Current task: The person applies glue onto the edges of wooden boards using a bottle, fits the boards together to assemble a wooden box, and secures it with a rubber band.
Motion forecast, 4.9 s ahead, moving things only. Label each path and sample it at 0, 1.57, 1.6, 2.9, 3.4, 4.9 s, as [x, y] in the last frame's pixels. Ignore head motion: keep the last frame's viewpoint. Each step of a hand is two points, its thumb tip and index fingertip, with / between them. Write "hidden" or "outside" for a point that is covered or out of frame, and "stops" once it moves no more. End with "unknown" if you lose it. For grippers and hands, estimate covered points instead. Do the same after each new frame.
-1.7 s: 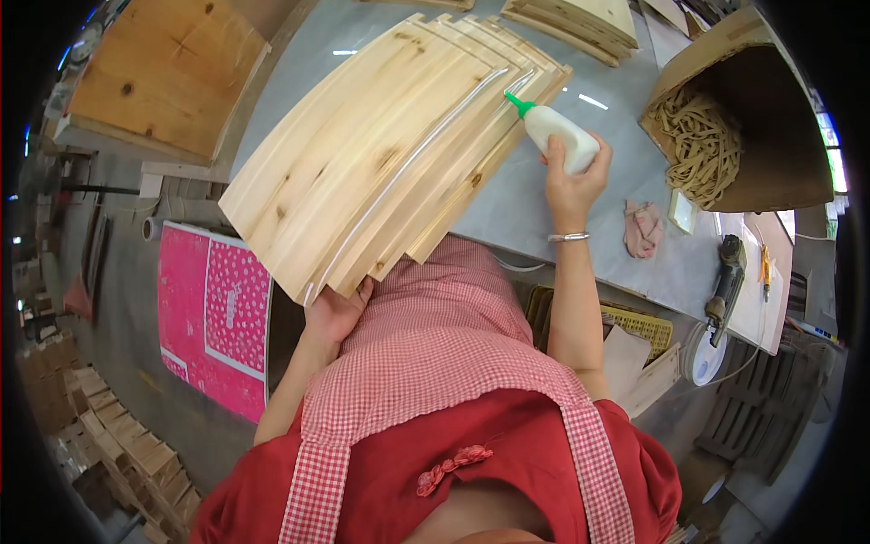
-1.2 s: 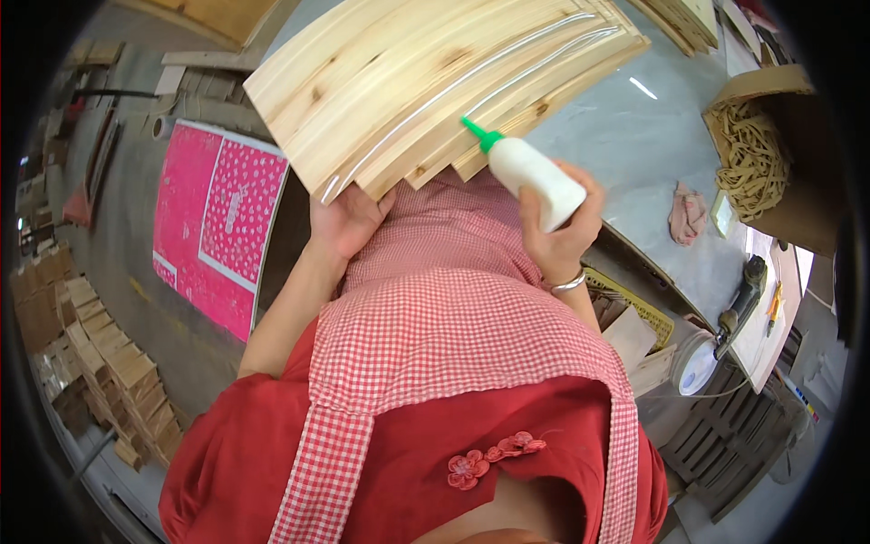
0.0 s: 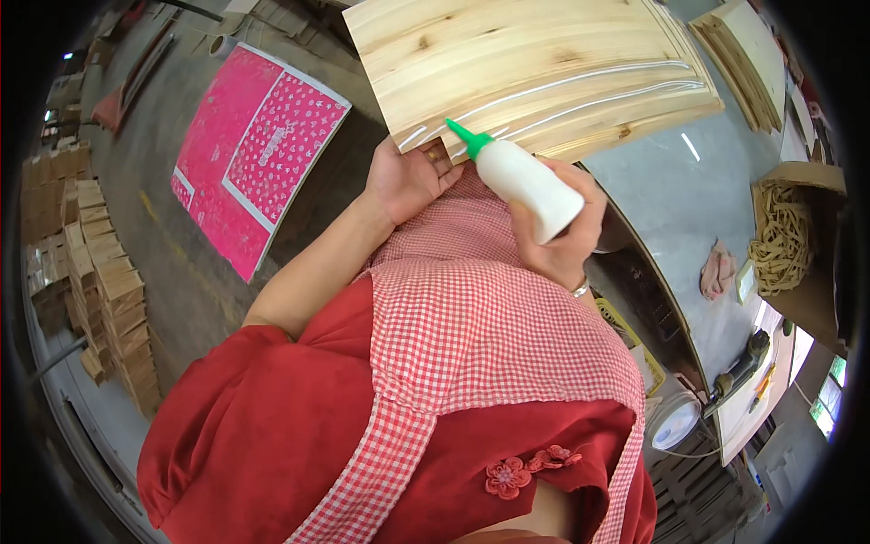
white glue bottle with green nozzle: [525, 185] [738, 163] [734, 165] [591, 213] [732, 221] [790, 154]
pale wooden board with small knots: [510, 52] [518, 41] [516, 43] [501, 61] [497, 24] [525, 17]
pale wooden board with long grain streaks: [571, 102] [583, 98] [580, 99] [564, 101] [565, 81] [594, 67]
plain pale wooden board: [585, 122] [614, 111] [612, 111] [597, 116] [593, 100] [630, 89]
wooden board with large dark knots: [612, 135] [637, 130] [635, 130] [629, 130] [620, 124] [654, 112]
left hand: [413, 122]/[452, 128] [426, 115]/[466, 121] [425, 116]/[466, 122] [446, 104]/[486, 112] [459, 133]/[496, 137] [455, 93]/[507, 110]
right hand: [512, 202]/[564, 168] [721, 158]/[734, 177] [718, 162]/[731, 180] [568, 228]/[609, 217] [696, 228]/[704, 228] [763, 138]/[782, 155]

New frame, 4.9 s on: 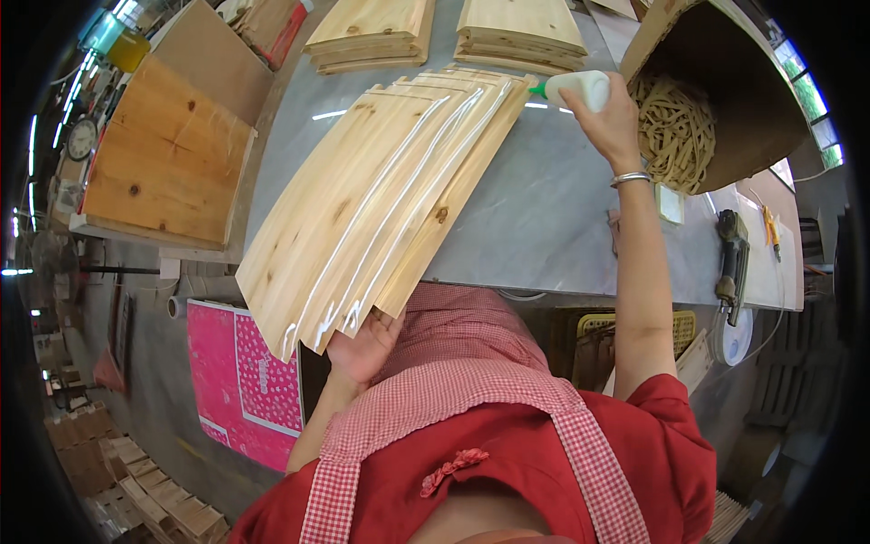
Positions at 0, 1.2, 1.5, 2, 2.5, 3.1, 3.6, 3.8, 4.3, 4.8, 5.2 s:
white glue bottle with green nozzle: [576, 91] [533, 227] [496, 305] [486, 327] [666, 254] [679, 248] stops
pale wooden board with small knots: [333, 204] [330, 218] [332, 220] [344, 222] [343, 198] [345, 208] [330, 215] [307, 235] [222, 239] [162, 242] [213, 168]
pale wooden board with long grain streaks: [394, 207] [384, 221] [378, 223] [393, 223] [397, 221] [398, 226] [398, 226] [398, 226] [389, 182] [419, 95] outside
plain pale wooden board: [419, 208] [403, 225] [400, 227] [414, 228] [425, 225] [419, 231] stops
left hand: [333, 298]/[371, 283] [326, 297]/[377, 276] [339, 294]/[386, 277] [345, 292]/[391, 276] [346, 300]/[378, 281] [260, 314]/[285, 291] [276, 293]/[288, 278] [251, 314]/[264, 288] [214, 344]/[227, 309] [180, 362]/[179, 335] [193, 327]/[210, 280]
right hand: [560, 95]/[591, 80] [515, 244]/[543, 209] [479, 326]/[498, 284] [469, 354]/[489, 312] [670, 277]/[677, 275] [651, 260]/[666, 254] [516, 260]/[527, 247] [483, 265]/[489, 248] [294, 288]/[286, 252] [517, 205]/[500, 158] [563, 25]/outside

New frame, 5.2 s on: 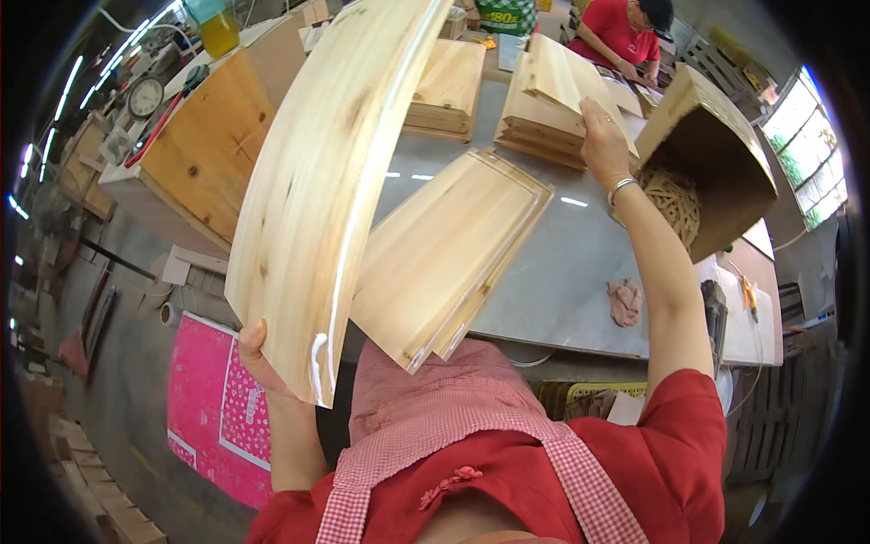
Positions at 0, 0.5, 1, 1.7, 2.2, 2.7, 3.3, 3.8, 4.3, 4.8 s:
pale wooden board with small knots: [319, 177] [287, 219] [255, 268] [304, 243] [342, 246] [367, 228] [404, 236] [410, 220] [413, 224] [416, 226]
pale wooden board with long grain streaks: [578, 92] [572, 122] stops
plain pale wooden board: [442, 252] [442, 252] [385, 249] [341, 209] stops
wooden board with large dark knots: [500, 269] [500, 269] [500, 269] [470, 264] [481, 259] [482, 256] stops
left hand: [253, 320]/[280, 280] [242, 315]/[261, 281] [224, 384]/[235, 343] [255, 360]/[270, 320] [323, 344]/[311, 306] [377, 319]/[357, 292] [409, 340]/[400, 317] [411, 340]/[401, 310] [417, 343]/[409, 316] [414, 343]/[406, 317]
right hand: [592, 127]/[584, 104] [417, 274]/[436, 219] [329, 321]/[324, 299] [439, 346]/[424, 316] [486, 347]/[456, 312] [484, 346]/[457, 312] [484, 349]/[462, 312] [478, 354]/[456, 316] stops

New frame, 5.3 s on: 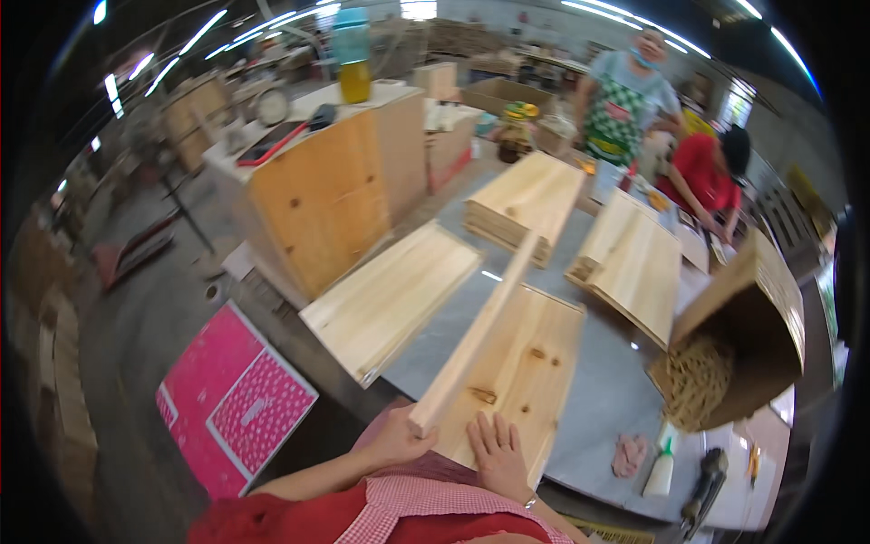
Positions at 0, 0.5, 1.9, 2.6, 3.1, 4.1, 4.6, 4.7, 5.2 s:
pale wooden board with small knots: [478, 330] [464, 339] [469, 332] [468, 336] [457, 331] [456, 328] [460, 324] [460, 325] [454, 337]
thin square plywood panel: outside outside outside outside outside outside outside outside [642, 369]
left hand: [433, 431]/[432, 412] [427, 434]/[425, 409] [429, 435]/[424, 416] [434, 440]/[429, 432] [413, 420]/[404, 388] [412, 419]/[405, 390] [417, 432]/[413, 399] [419, 430]/[415, 399] [421, 429]/[420, 405]
right hand: [477, 462]/[470, 428] [476, 462]/[468, 428] [624, 451]/[642, 440] [631, 437]/[642, 429] [630, 440]/[648, 432] outside outside outside [669, 417]/[674, 403]

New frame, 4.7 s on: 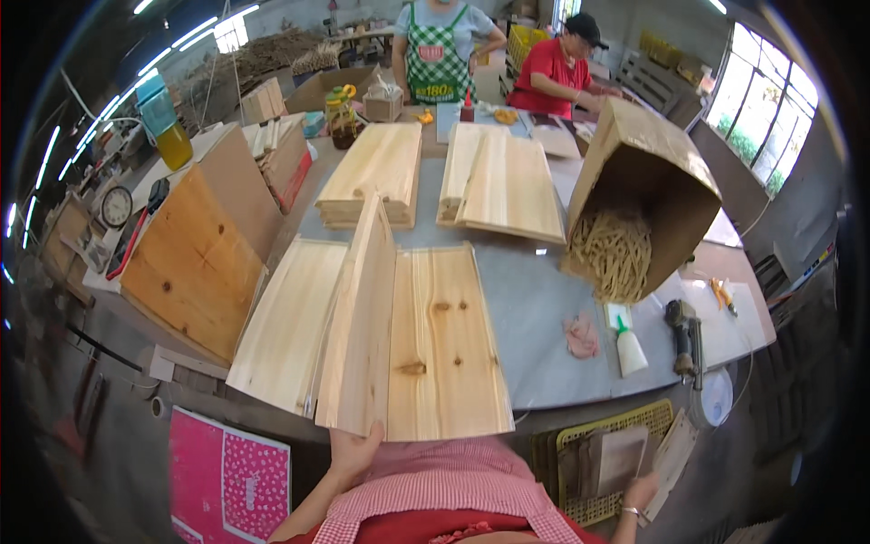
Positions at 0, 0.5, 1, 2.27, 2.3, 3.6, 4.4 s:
pale wooden board with long grain streaks: [513, 186] [513, 186] [513, 186] [513, 186] [513, 186] [514, 185] [512, 161]
thin square plywood panel: [643, 460] [534, 273] [427, 234] [425, 228] [424, 226] [433, 227] [433, 227]
left hand: [377, 426]/[359, 401] [377, 424]/[364, 404] [378, 430]/[365, 410] [384, 433]/[370, 417] [384, 433]/[369, 418] [382, 430]/[367, 405] [387, 424]/[372, 402]
right hand: [638, 480]/[647, 475] [596, 301]/[592, 286] [460, 222]/[452, 215] [433, 213]/[436, 205] [432, 214]/[435, 206] [520, 230]/[511, 242] [516, 166]/[513, 166]

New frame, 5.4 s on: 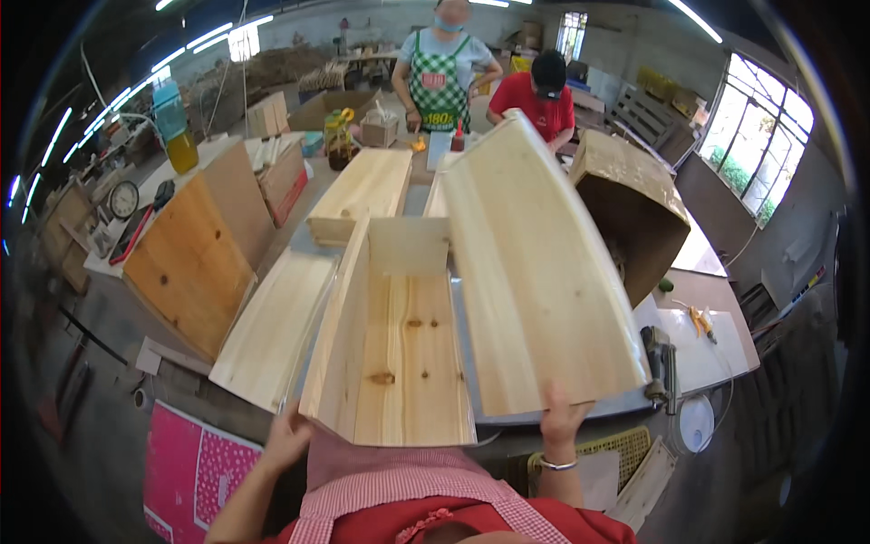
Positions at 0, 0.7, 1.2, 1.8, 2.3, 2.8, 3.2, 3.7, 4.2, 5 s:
pale wooden board with long grain streaks: [537, 272] [516, 330] [491, 325] [486, 321] [481, 319] [483, 315] [491, 307] [470, 304] [453, 340] [453, 340]
plain pale wooden board: [276, 324] [276, 324] [276, 324] [276, 324] [276, 324] [276, 324] [276, 324] [267, 326] [179, 269] [437, 281]
left hand: [312, 427]/[312, 393] [354, 201]/[351, 199] [381, 206]/[379, 207] [377, 208]/[365, 216] [378, 211]/[370, 219] [389, 218]/[377, 225] [228, 331]/[218, 329] [260, 373]/[270, 369] [231, 358]/[214, 333] [354, 419]/[314, 358]
right hand: [552, 383]/[578, 356] [523, 416]/[528, 405] [496, 410]/[500, 397] [489, 420]/[493, 403] [485, 424]/[488, 403] [481, 428]/[488, 405] [525, 418]/[526, 399] [555, 360]/[556, 334] [508, 392]/[511, 362] [472, 376]/[440, 347]

